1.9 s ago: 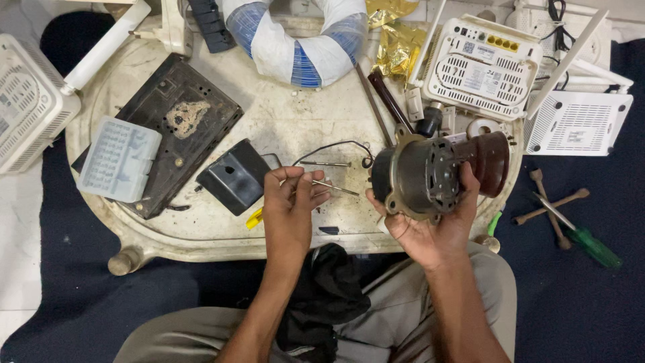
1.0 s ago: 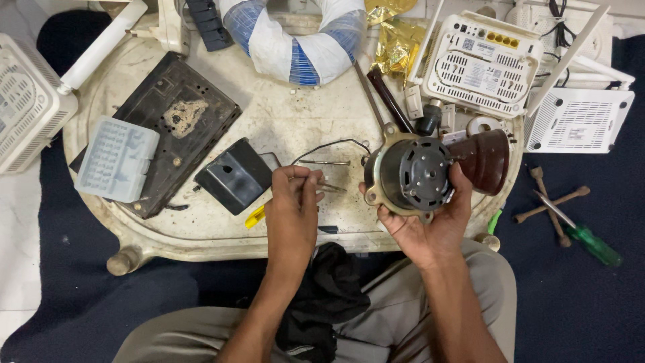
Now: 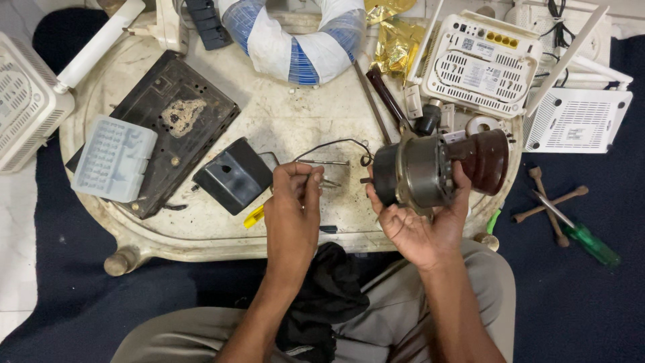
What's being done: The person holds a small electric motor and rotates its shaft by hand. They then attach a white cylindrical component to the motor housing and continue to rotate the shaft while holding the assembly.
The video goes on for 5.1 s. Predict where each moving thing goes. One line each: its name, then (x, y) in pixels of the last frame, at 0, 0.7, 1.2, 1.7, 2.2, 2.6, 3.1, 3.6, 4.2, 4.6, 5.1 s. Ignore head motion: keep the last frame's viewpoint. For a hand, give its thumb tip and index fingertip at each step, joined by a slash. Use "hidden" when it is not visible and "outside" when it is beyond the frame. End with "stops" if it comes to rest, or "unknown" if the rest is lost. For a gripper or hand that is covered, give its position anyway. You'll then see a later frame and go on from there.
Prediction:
black electric motor with brass flange: (412, 174) (407, 177) (407, 181) (395, 186) (394, 187) (387, 192) (379, 193) (373, 193) (371, 194) (364, 210) (364, 217)
left hand: (319, 174)/(309, 173) (321, 176)/(310, 173) (324, 176)/(314, 172) (319, 177)/(310, 173) (322, 178)/(313, 175) (322, 179)/(313, 176) (323, 180)/(316, 177) (324, 179)/(315, 176) (325, 182)/(317, 179) stops
right hand: (463, 168)/(394, 159) (449, 169)/(381, 165) (444, 173)/(366, 167) (444, 174)/(376, 167) (443, 177)/(384, 171) (452, 175)/(385, 165) (449, 180)/(385, 177) (436, 183)/(385, 177) (423, 185)/(380, 176) (405, 200)/(377, 182) (377, 237)/(371, 175)

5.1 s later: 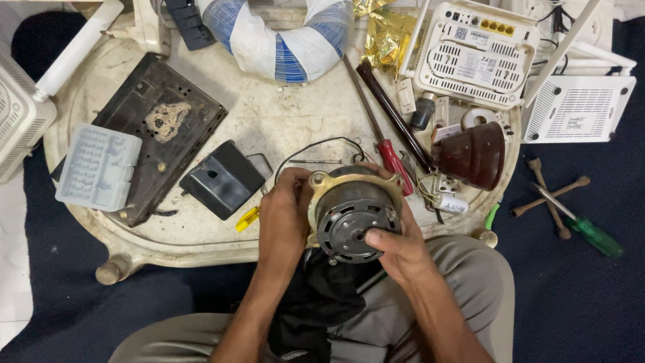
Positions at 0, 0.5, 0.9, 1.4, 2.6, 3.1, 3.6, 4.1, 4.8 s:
black electric motor with brass flange: (355, 215) (350, 233) (344, 233) (340, 232) (345, 224) (345, 224) (343, 224) (343, 221) (346, 209)
left hand: (313, 181)/(310, 176) (300, 174)/(348, 177) (318, 176)/(348, 188) (307, 178)/(320, 192) (343, 205)/(350, 186) (344, 206)/(346, 189) (343, 205)/(346, 193) (343, 203)/(342, 191) (352, 215)/(337, 182)
right hand: (367, 236)/(363, 169) (359, 275)/(359, 186) (353, 259)/(348, 182) (349, 234)/(340, 187) (355, 228)/(357, 182) (357, 225)/(349, 186) (358, 222)/(346, 186) (356, 220)/(347, 186) (361, 200)/(351, 190)

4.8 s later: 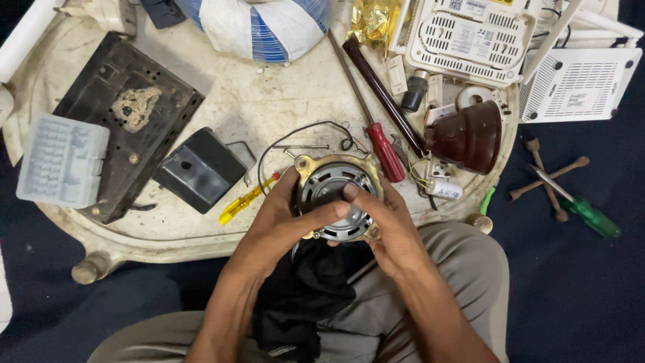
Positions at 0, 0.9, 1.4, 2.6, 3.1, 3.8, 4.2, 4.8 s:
black electric motor with brass flange: (338, 199) (337, 200) (339, 199) (360, 179) (359, 178) (359, 176) (356, 177) (361, 173)
left hand: (343, 208)/(328, 168) (341, 202)/(328, 174) (344, 206)/(329, 170) (309, 186)/(310, 175) (310, 190)/(323, 187) (303, 167)/(304, 154) (335, 204)/(337, 184) (338, 206)/(338, 182)
right hand: (353, 188)/(343, 175) (352, 186)/(339, 183) (353, 187)/(343, 181) (392, 166)/(362, 169) (389, 167)/(358, 165) (388, 165)/(361, 165) (380, 166)/(357, 164) (390, 167)/(365, 163)

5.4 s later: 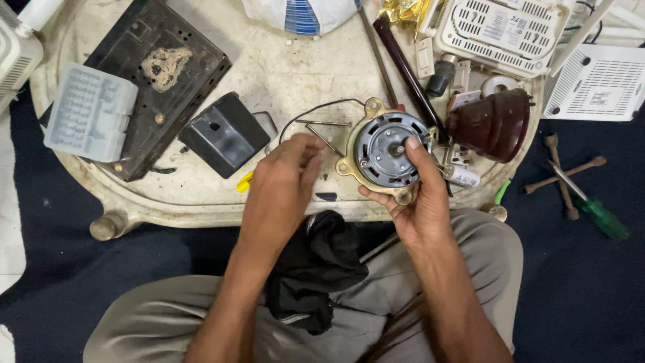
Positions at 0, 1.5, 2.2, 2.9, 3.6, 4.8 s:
black electric motor with brass flange: (389, 151) (365, 166) (353, 166) (352, 166) (360, 161) (349, 173)
left hand: (321, 157)/(319, 144) (357, 162)/(357, 143) (359, 160)/(355, 146) (350, 171)/(366, 145) (361, 172)/(353, 150) (357, 172)/(368, 139)
right hand: (414, 142)/(389, 134) (374, 170)/(369, 143) (356, 179)/(366, 145) (356, 178)/(367, 139) (357, 182)/(387, 135) (360, 186)/(362, 148)

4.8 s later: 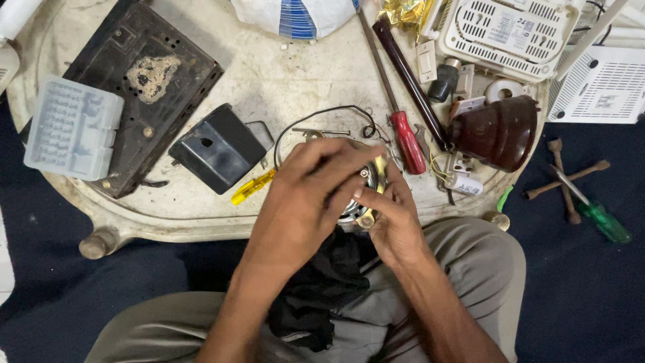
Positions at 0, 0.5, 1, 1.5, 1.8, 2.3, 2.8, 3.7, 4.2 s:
black electric motor with brass flange: (349, 184) (348, 182) (346, 181) (346, 185) (345, 184) (344, 185) (333, 190) (341, 185) (350, 185)
left hand: (358, 188)/(370, 153) (366, 186)/(351, 160) (359, 184)/(366, 157) (357, 189)/(362, 155) (349, 188)/(355, 166) (358, 178)/(338, 167) (342, 186)/(333, 170) (359, 179)/(348, 162) (362, 182)/(358, 165)
right hand: (360, 195)/(361, 153) (362, 193)/(374, 153) (357, 196)/(362, 155) (351, 197)/(358, 154) (348, 199)/(360, 155) (345, 196)/(355, 154) (333, 208)/(348, 166) (353, 201)/(360, 161) (363, 196)/(369, 164)

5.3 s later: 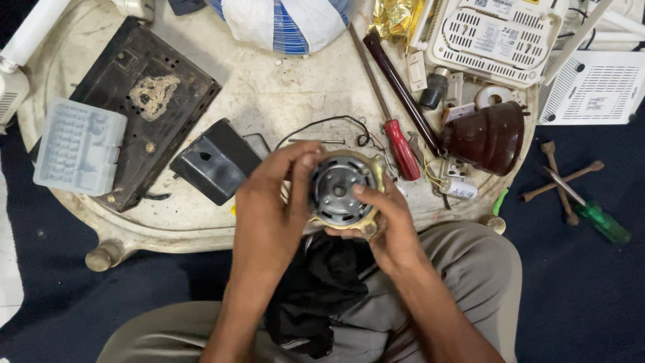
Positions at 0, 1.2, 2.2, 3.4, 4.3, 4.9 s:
black electric motor with brass flange: (342, 190) (361, 179) (342, 192) (360, 190) (354, 190) (350, 192)
left hand: (308, 158)/(312, 146) (372, 191)/(361, 160) (336, 176)/(344, 156) (318, 164)/(341, 166) (312, 161)/(339, 165) (317, 161)/(337, 160)
right hand: (359, 188)/(350, 165) (380, 179)/(374, 156) (350, 195)/(351, 165) (412, 170)/(369, 165) (404, 174)/(369, 164) (396, 179)/(359, 165)

